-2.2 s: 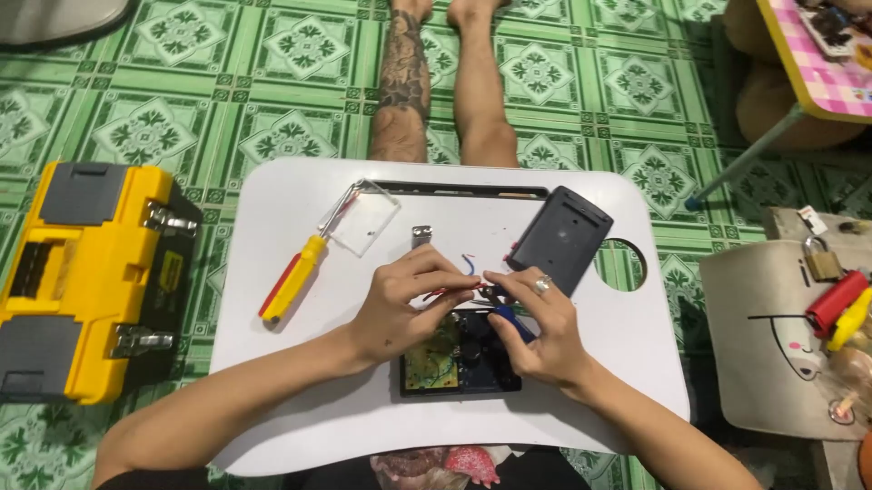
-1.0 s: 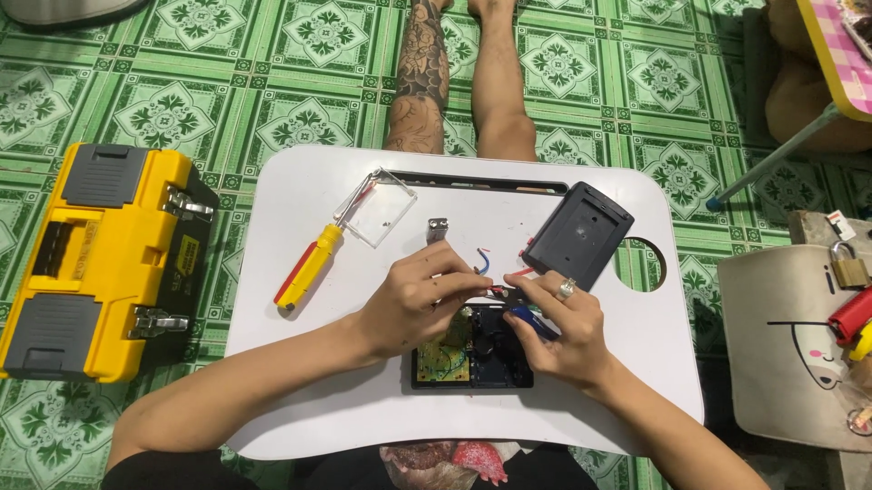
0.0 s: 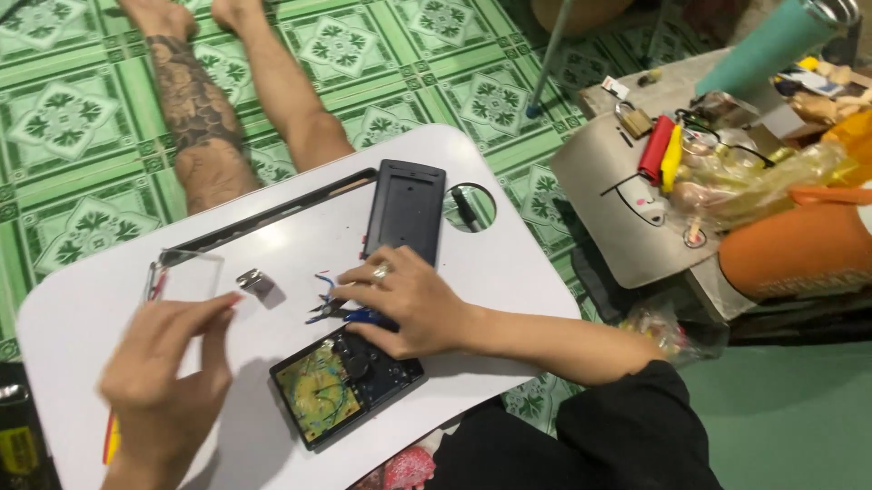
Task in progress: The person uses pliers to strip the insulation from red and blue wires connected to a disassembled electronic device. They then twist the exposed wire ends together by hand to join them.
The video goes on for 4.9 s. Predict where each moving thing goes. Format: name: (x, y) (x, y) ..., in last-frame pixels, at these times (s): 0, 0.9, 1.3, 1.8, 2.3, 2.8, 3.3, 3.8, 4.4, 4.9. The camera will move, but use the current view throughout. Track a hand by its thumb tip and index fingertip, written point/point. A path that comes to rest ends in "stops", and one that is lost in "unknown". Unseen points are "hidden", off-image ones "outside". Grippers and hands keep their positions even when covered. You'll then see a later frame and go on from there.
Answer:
short red wire: (237, 298) (272, 312) (318, 328) (324, 328) (323, 331) (329, 332) (343, 374) (253, 318) (290, 336) (314, 334)
left hand: (229, 309)/(228, 297) (265, 320)/(265, 309) (303, 346)/(306, 325) (308, 342)/(311, 329) (318, 333)/(321, 337) (311, 332)/(317, 328) (338, 365)/(335, 413) (243, 322)/(263, 334) (287, 342)/(294, 336) (299, 338)/(296, 342)
right hand: (347, 329)/(330, 295) (758, 108)/(827, 74) (337, 342)/(314, 304) (331, 334)/(329, 330) (335, 345)/(326, 340) (336, 324)/(331, 330) (354, 374)/(349, 364) (319, 274)/(319, 276) (302, 328)/(301, 332) (326, 326)/(330, 327)

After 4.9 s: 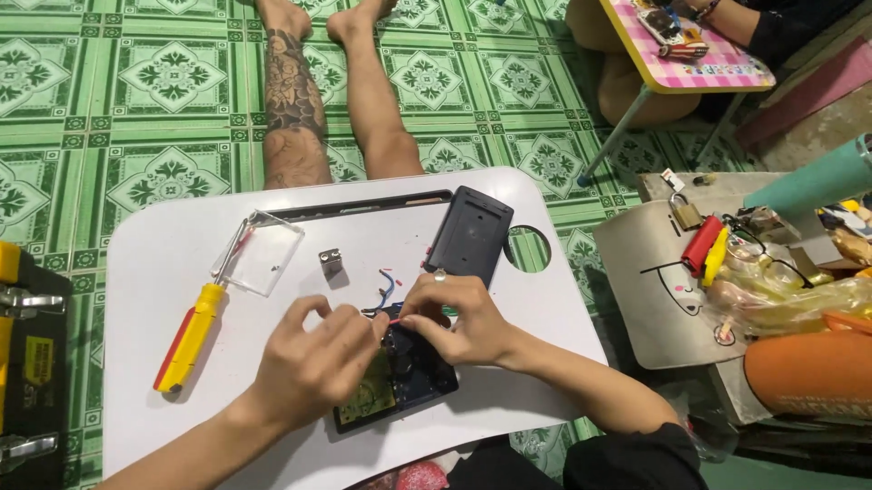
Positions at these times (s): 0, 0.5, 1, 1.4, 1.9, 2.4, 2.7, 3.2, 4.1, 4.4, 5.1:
short red wire: (394, 321) (391, 315) (387, 305) (385, 314) (396, 323) (399, 316) (395, 307) (346, 294) (365, 297) (363, 301) (364, 306)
left hand: (383, 320)/(380, 324) (385, 316)/(380, 311) (360, 296)/(358, 316) (369, 303)/(364, 324) (382, 316)/(382, 318) (377, 308)/(380, 312) (375, 309)/(372, 317) (362, 298)/(356, 286) (375, 302)/(381, 288) stops
right hand: (403, 318)/(405, 320) (408, 317)/(405, 306) (411, 297)/(403, 300) (401, 305)/(393, 314) (407, 322)/(419, 330) (417, 317)/(418, 319) (418, 306)/(411, 313) (418, 343)/(419, 314) (408, 310)/(395, 281) (404, 311)/(395, 281) (401, 313)/(394, 289)

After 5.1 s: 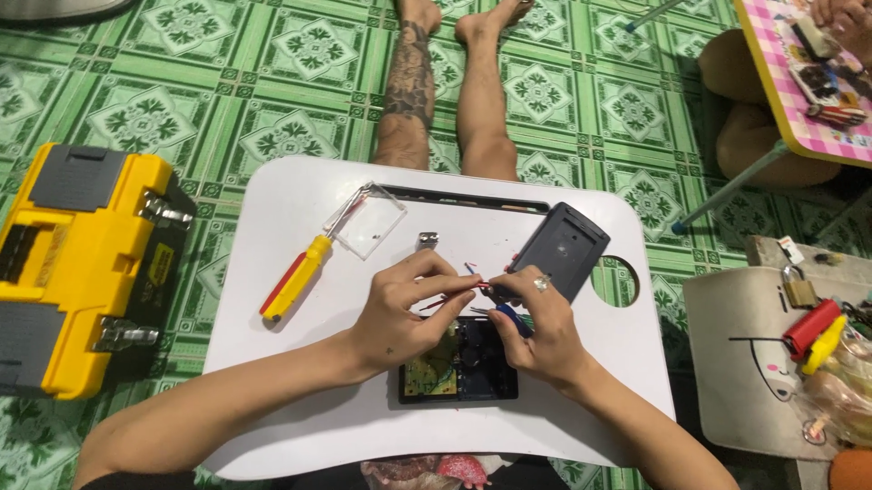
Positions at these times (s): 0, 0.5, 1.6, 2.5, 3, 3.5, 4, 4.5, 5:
short red wire: (465, 289) (488, 289) (482, 295) (480, 298) (482, 297) (483, 289) (479, 289) (470, 287) (469, 291)

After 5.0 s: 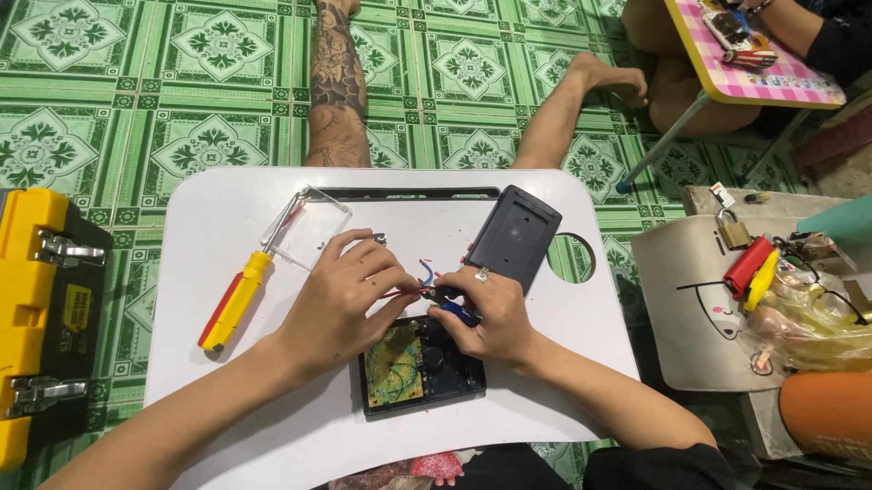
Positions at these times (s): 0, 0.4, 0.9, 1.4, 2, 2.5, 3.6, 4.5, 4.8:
short red wire: (410, 290) (415, 290) (420, 291) (420, 292) (423, 294) (424, 301) (426, 307) stops
left hand: (412, 292)/(416, 290) (413, 290)/(415, 290) (412, 293)/(414, 299) (415, 291)/(418, 297) (417, 293)/(418, 298) (417, 294)/(422, 296) (418, 295)/(421, 304) (422, 299)/(422, 305) (424, 300)/(430, 302)

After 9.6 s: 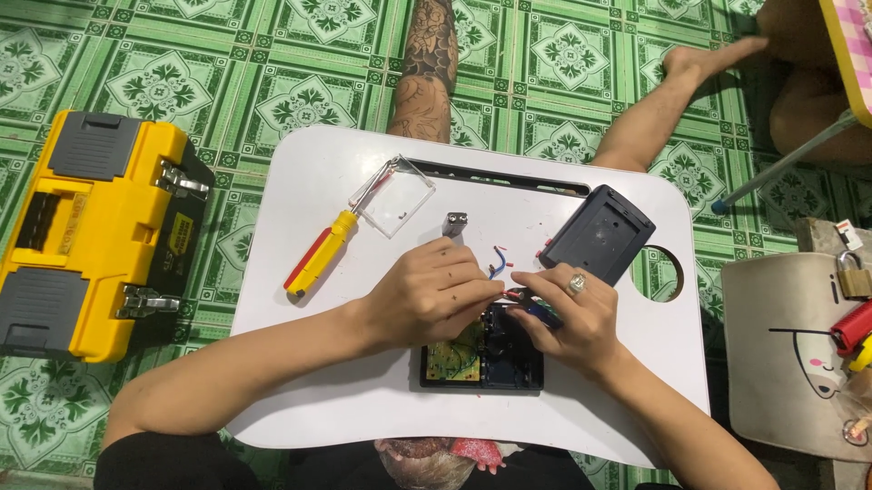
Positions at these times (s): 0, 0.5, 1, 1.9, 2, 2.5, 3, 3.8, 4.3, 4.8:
left hand: (499, 288)/(500, 294) (496, 288)/(497, 298) (496, 291)/(495, 301) (502, 306)/(502, 306) (502, 303)/(505, 300) (503, 299)/(506, 299) (504, 296)/(507, 299) (501, 287)/(505, 290) (494, 285)/(499, 293) (492, 286)/(500, 294)

